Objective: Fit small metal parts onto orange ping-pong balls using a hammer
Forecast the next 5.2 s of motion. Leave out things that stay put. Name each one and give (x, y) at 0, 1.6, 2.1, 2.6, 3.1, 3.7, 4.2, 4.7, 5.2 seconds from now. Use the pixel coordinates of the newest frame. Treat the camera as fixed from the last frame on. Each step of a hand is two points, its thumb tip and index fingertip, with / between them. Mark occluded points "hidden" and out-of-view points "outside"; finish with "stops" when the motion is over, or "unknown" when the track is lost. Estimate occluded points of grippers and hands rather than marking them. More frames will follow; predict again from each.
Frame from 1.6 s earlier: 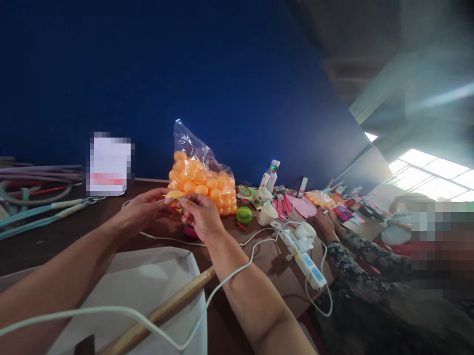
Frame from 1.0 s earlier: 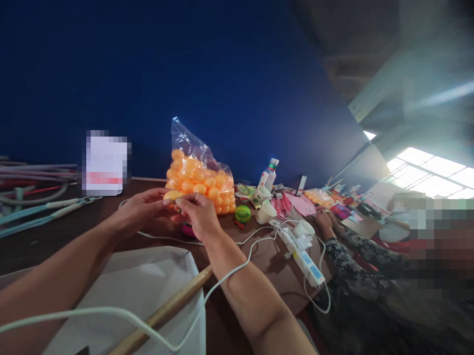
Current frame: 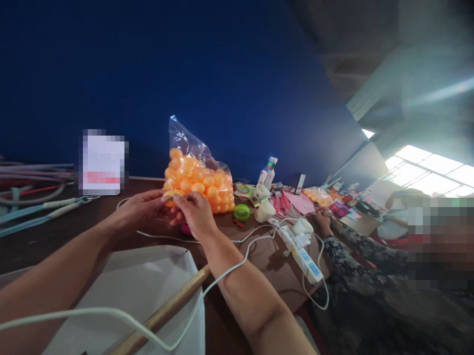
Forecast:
orange ping-pong ball: (171, 195) (157, 192) (159, 190) (160, 190) (159, 191) (159, 192) (159, 192) (158, 193) (158, 188)
wooden-handled hammer: (167, 309) hidden (183, 194) (182, 194) (182, 195) (182, 196) (183, 194) (182, 198) (175, 205)
left hand: (173, 198)/(178, 198) (155, 190)/(160, 190) stops

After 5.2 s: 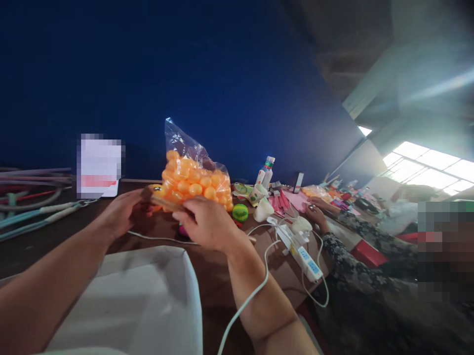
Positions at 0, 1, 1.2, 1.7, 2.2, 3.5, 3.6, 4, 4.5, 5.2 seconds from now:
orange ping-pong ball: (155, 190) (156, 193) (157, 194) (158, 194) (158, 195) (158, 195) (158, 195) (156, 192) (143, 184) (100, 186)
wooden-handled hammer: (170, 206) (162, 296) stops
left hand: (153, 190)/(156, 195) (154, 191)/(158, 194) (154, 191)/(157, 195) (157, 191)/(160, 193) (157, 192)/(160, 195) (156, 193)/(159, 195) (155, 192)/(159, 195) (154, 192)/(159, 194) (138, 182)/(146, 183) (125, 193)/(119, 188)
right hand: (176, 217)/(181, 220) (198, 212)/(196, 216) (196, 218)/(195, 220) (194, 222)/(193, 222) (195, 223)/(193, 223) (193, 222)/(194, 221) (192, 213)/(193, 215) (175, 201)/(178, 199) (176, 197)/(179, 197) (180, 194)/(182, 194)

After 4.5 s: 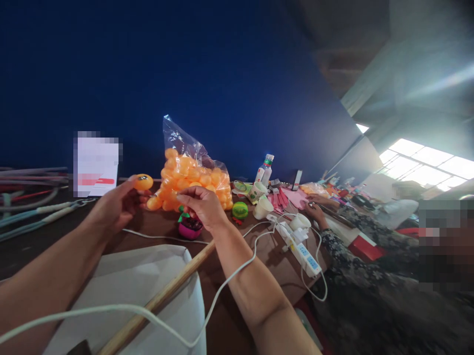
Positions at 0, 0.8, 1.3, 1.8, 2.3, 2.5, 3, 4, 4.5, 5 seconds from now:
orange ping-pong ball: (142, 182) (99, 185) (135, 196) (171, 207) (158, 203) (159, 195) (162, 195) (168, 193) stops
left hand: (138, 180)/(146, 182) (125, 192)/(119, 186) unknown
right hand: (177, 196)/(180, 195) (181, 193)/(182, 192) (183, 192)/(184, 191) (194, 182)/(195, 183) (191, 184)/(192, 185) (189, 185)/(189, 186) (176, 194)/(180, 195) (170, 198)/(171, 198) (174, 197)/(175, 196) (175, 195)/(177, 199)

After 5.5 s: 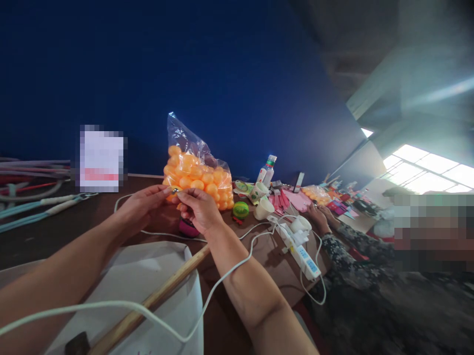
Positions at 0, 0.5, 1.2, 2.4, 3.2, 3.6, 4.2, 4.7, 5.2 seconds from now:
orange ping-pong ball: (173, 190) (173, 190) (173, 191) (175, 190) (159, 186) (157, 187) (154, 188) (154, 185) (153, 183)
wooden-handled hammer: (161, 293) (161, 293) (161, 293) (161, 293) (157, 279) (176, 202) (179, 192) (184, 189) (182, 190)
left hand: (173, 192)/(175, 192) (174, 192)/(175, 192) (175, 192)/(176, 193) (174, 190)/(175, 190) (155, 184)/(158, 182) (150, 187)/(154, 182) (151, 183)/(150, 183) (154, 183)/(152, 181) (153, 182)/(150, 179)
right hand: (177, 193)/(180, 197) (177, 192)/(180, 197) (177, 193)/(180, 197) (179, 189)/(186, 191) (161, 284)/(163, 279) (184, 210)/(190, 213) (189, 199)/(193, 209) (194, 194)/(195, 207) (194, 195)/(196, 208)

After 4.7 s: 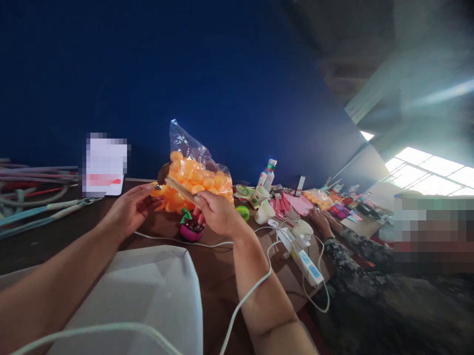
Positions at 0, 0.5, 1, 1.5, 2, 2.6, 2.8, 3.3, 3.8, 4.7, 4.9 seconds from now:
wooden-handled hammer: (185, 193) (184, 194) (178, 197) (181, 195) (179, 197) (178, 197) (178, 197) (180, 193) (178, 194) (162, 283) (160, 297)
right hand: (195, 198)/(196, 211) (195, 200)/(197, 213) (189, 203)/(192, 215) (191, 201)/(192, 212) (189, 204)/(192, 215) (188, 204)/(190, 215) (189, 203)/(189, 214) (191, 199)/(191, 211) (189, 201)/(188, 212) (165, 291)/(163, 289) (160, 307)/(158, 301)

